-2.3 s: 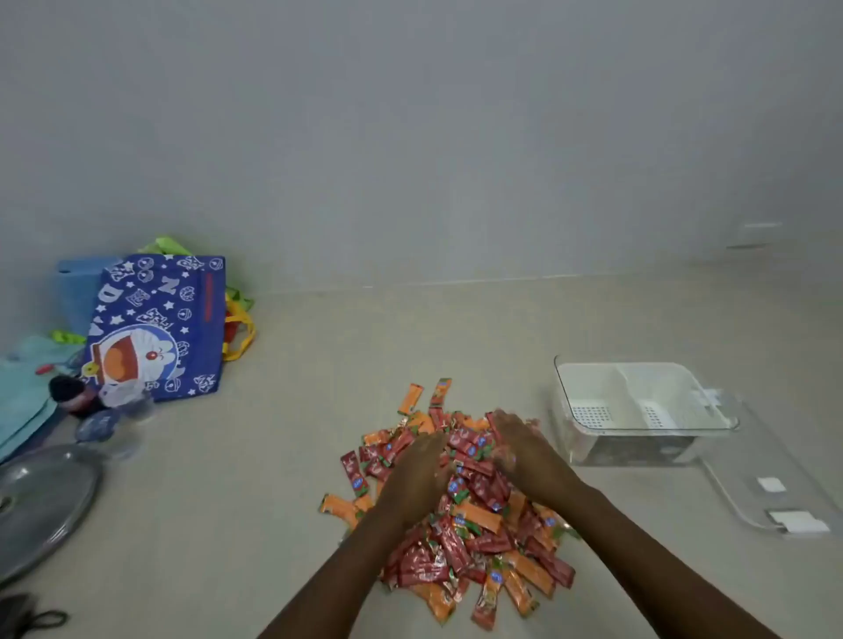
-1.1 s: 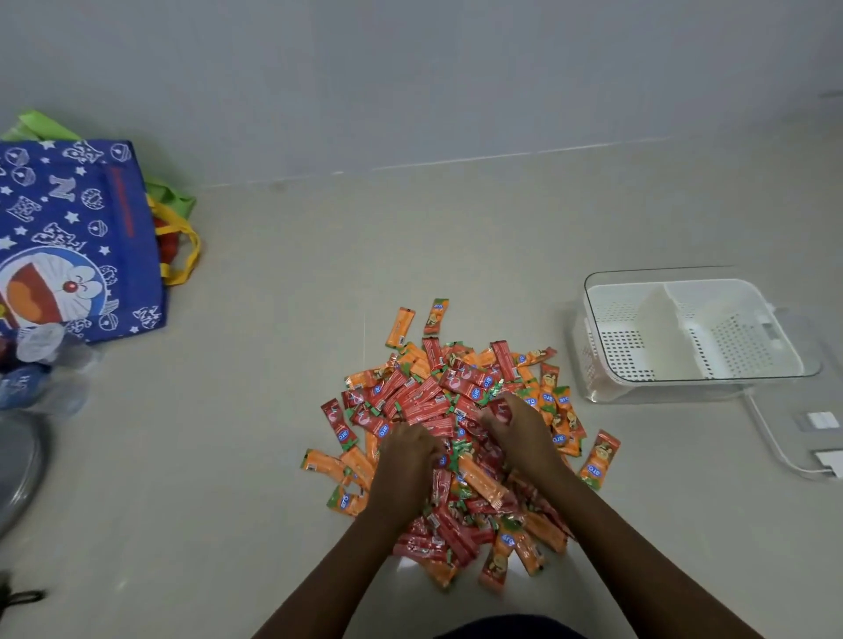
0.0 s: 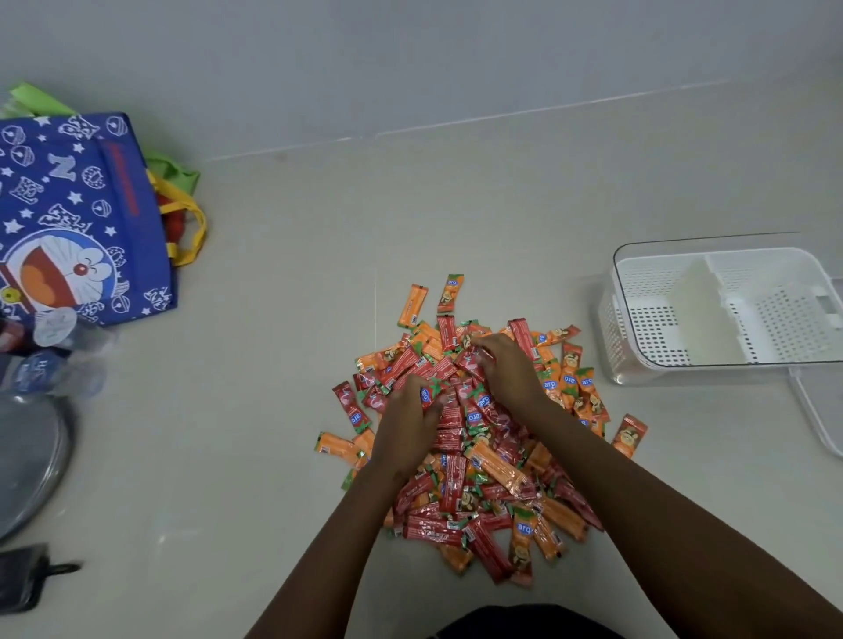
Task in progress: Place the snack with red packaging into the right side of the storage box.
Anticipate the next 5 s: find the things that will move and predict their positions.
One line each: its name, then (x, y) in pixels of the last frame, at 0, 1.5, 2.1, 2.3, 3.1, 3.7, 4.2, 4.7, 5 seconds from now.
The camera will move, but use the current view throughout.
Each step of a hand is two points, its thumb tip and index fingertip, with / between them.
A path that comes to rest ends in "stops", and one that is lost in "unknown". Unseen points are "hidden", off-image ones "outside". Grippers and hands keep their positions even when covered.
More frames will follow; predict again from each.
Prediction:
bunch of red snack packets: (479, 356) (514, 422) (515, 486) (473, 489) (527, 502) (528, 516) (771, 437) (814, 312) (764, 329)
bunch of red snack packets: (424, 393) (426, 426) (409, 476) (394, 472) (423, 511) (423, 504) (597, 401) (719, 334) (727, 314)
left hand: (445, 395)/(431, 390) (453, 430)/(436, 418) (427, 489)/(420, 482) (418, 474)/(411, 464) (443, 530)/(435, 521) (452, 509)/(449, 488) (634, 399)/(613, 379) (749, 330)/(725, 325) (753, 313)/(733, 309)
right hand: (479, 358)/(473, 344) (494, 438)/(505, 412) (481, 462)/(496, 435) (446, 484)/(476, 481) (496, 481)/(506, 462) (507, 497)/(506, 491) (722, 393)/(681, 388) (745, 288)/(761, 305) (722, 313)/(728, 321)

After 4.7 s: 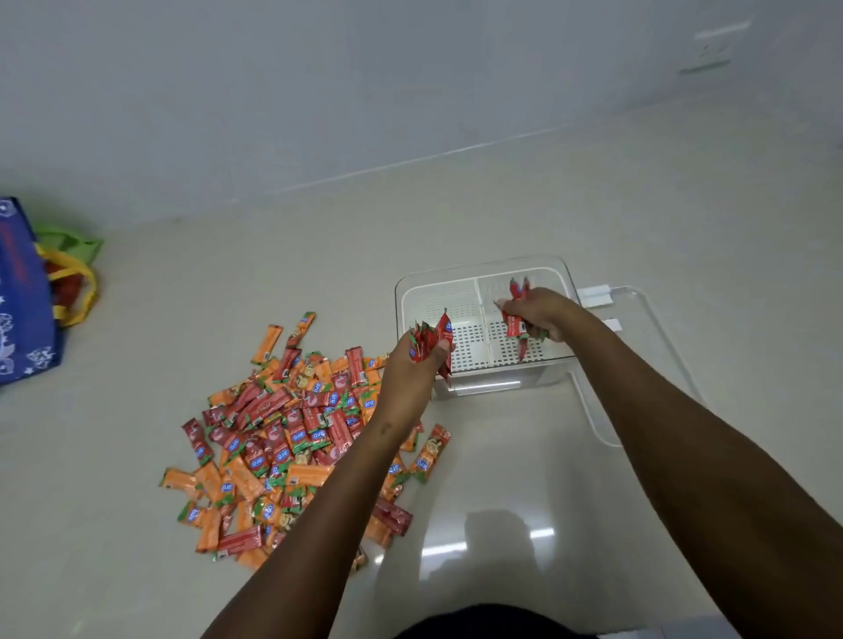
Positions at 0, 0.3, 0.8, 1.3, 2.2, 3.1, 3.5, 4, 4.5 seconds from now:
bunch of red snack packets: (520, 318) (513, 335) (538, 345) hidden hidden hidden hidden hidden hidden
bunch of red snack packets: (432, 343) (443, 325) (529, 304) (539, 324) hidden hidden hidden hidden hidden
bunch of red snack packets: hidden hidden hidden hidden hidden (365, 492) (362, 486) (364, 483) (354, 474)
bunch of red snack packets: hidden hidden hidden hidden hidden hidden hidden (291, 534) (273, 502)
left hand: (446, 337)/(444, 334) (457, 323)/(455, 321) (535, 305)/(534, 316) (537, 325)/(531, 323) (296, 484)/(307, 479) (287, 562)/(299, 555) (287, 558)/(288, 563) (303, 555)/(296, 522) (278, 507)/(283, 498)
right hand: (497, 302)/(509, 315) (497, 325)/(512, 331) (592, 260)/(585, 256) (592, 310)/(585, 298) (382, 477)/(375, 468) (357, 494)/(355, 496) (360, 496)/(351, 480) (351, 502)/(358, 478) (337, 464)/(342, 449)

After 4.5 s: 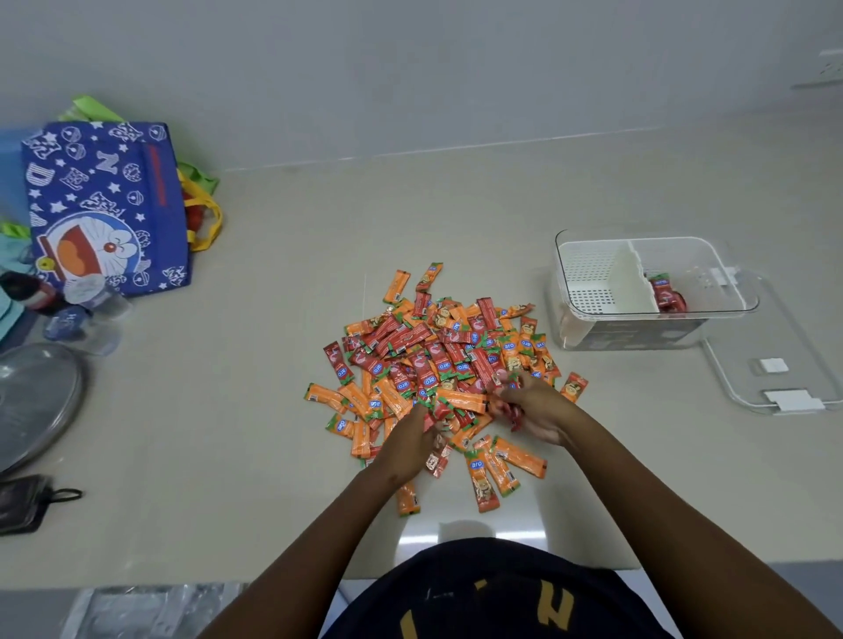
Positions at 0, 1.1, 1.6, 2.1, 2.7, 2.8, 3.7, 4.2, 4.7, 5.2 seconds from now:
bunch of red snack packets: (511, 402) (464, 329) (459, 324) (451, 328) (445, 344) (436, 348) (611, 289) (676, 285) (706, 296) hidden
bunch of red snack packets: (433, 419) (403, 344) (390, 331) (379, 327) (367, 344) (368, 346) (494, 292) (620, 260) (688, 251) (694, 287)
left hand: (442, 422)/(439, 417) (410, 344)/(398, 340) (419, 339)/(405, 333) (392, 339)/(381, 324) (383, 336)/(373, 334) (387, 335)/(373, 339) (522, 287)/(498, 293) (639, 256)/(630, 267) (695, 261)/(699, 267) (691, 276)/(680, 261)
right hand: (497, 391)/(496, 380) (459, 339)/(460, 325) (447, 328)/(465, 322) (444, 340)/(464, 319) (429, 353)/(453, 348) (424, 363)/(447, 352) (592, 278)/(583, 277) (665, 285)/(664, 287) (760, 236)/(752, 231) (747, 261)/(745, 254)

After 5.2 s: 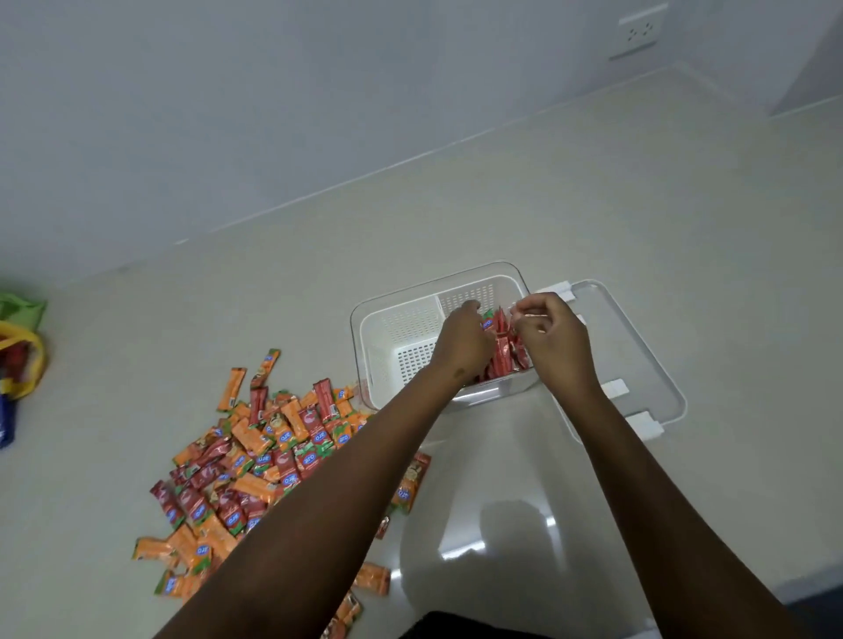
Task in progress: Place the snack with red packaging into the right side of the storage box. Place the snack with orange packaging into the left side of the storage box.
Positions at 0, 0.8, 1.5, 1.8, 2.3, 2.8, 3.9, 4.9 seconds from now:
bunch of orange snack packets: hidden (346, 587) (365, 585) (338, 574) (324, 556) (276, 539) (302, 565) (345, 520)
bunch of orange snack packets: hidden hidden (319, 621) (244, 627) (235, 632) (204, 607) (210, 549) (232, 534)
left hand: (486, 332)/(479, 312) (274, 571)/(284, 563) (306, 628)/(317, 613) (239, 601)/(239, 611) (256, 634)/(234, 619) (223, 593)/(230, 588) (227, 545)/(229, 529) (241, 534)/(231, 516)
right hand: (520, 316)/(518, 307) (337, 571)/(334, 553) (355, 576)/(356, 576) (314, 599)/(341, 567) (310, 571)/(325, 566) (276, 548)/(275, 517) (310, 578)/(299, 562) (332, 529)/(359, 509)

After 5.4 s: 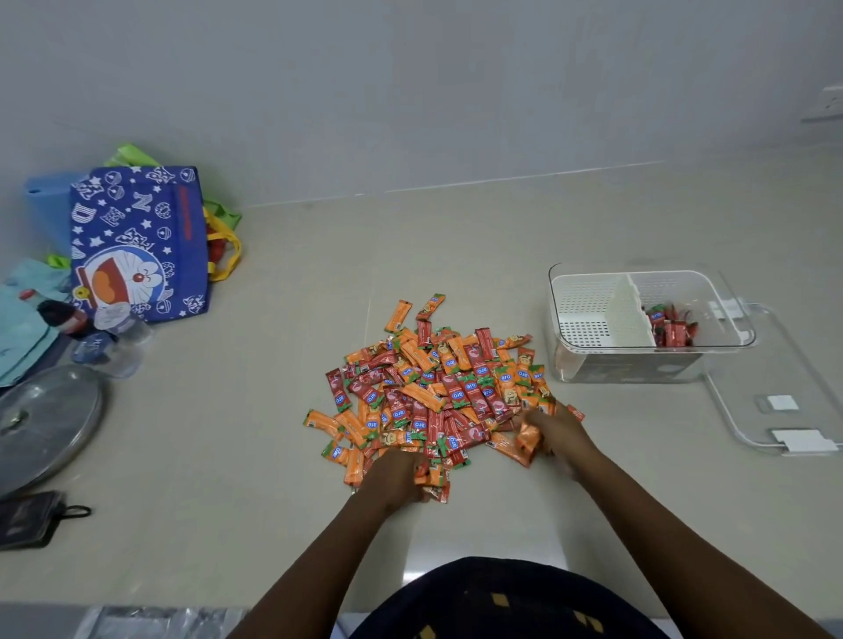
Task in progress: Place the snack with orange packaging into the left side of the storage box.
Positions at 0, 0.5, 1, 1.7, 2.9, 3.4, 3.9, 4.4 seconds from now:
bunch of orange snack packets: (526, 436) (507, 439) (527, 444) (610, 292) (618, 335) hidden hidden hidden
bunch of orange snack packets: (424, 472) (406, 434) (419, 446) (519, 320) (597, 327) hidden hidden hidden
bunch of orange snack packets: hidden hidden hidden hidden hidden hidden (560, 444) (519, 419)
left hand: (430, 498)/(430, 471) (418, 442)/(412, 431) (427, 457)/(424, 449) (539, 331)/(528, 327) (614, 314)/(595, 308) (517, 389)/(522, 389) (441, 432)/(452, 434) (412, 411)/(427, 396)
right hand: (518, 413)/(529, 402) (502, 451)/(508, 441) (513, 440)/(510, 431) (598, 290)/(601, 283) (684, 303)/(682, 298) (578, 409)/(571, 407) (561, 454)/(563, 451) (499, 423)/(506, 422)

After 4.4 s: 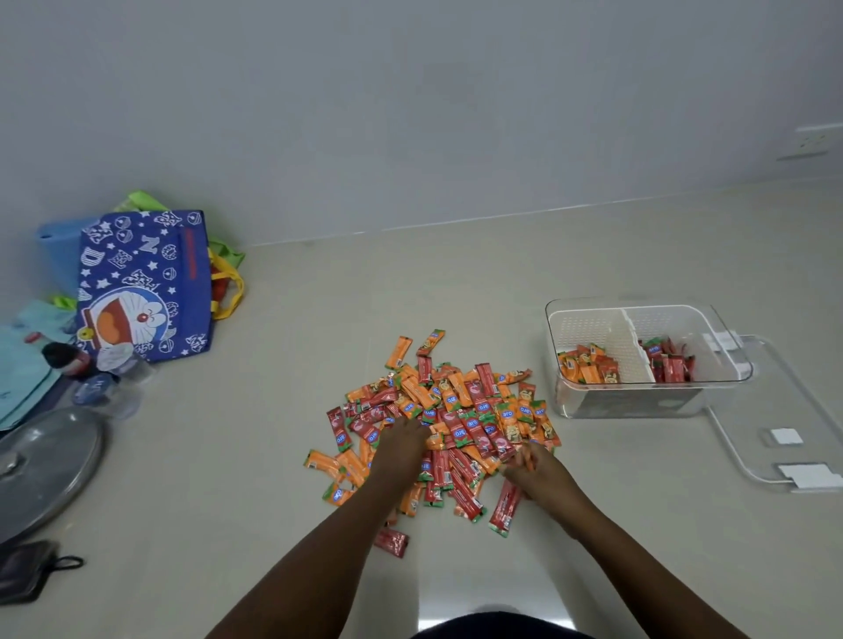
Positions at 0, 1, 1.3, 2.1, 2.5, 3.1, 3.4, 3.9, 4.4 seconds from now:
bunch of orange snack packets: (520, 457) (395, 468) (385, 468) (407, 482) (382, 490) (398, 477) (348, 486) (386, 472) (476, 454)
bunch of orange snack packets: hidden (333, 488) (315, 477) (330, 465) (314, 463) (330, 455) (293, 472) (358, 513) (380, 437)
left hand: (413, 450)/(428, 434) (345, 485)/(332, 500) (315, 476)/(317, 476) (336, 476)/(328, 466) (322, 464)/(313, 462) (340, 457)/(334, 457) (300, 472)/(302, 477) (364, 519)/(372, 507) (404, 429)/(403, 426)
right hand: (501, 462)/(508, 460) (383, 466)/(386, 458) (370, 457)/(383, 468) (390, 464)/(387, 473) (375, 499)/(385, 501) (388, 465)/(390, 467) (343, 489)/(344, 474) (374, 447)/(377, 448) (455, 432)/(454, 437)

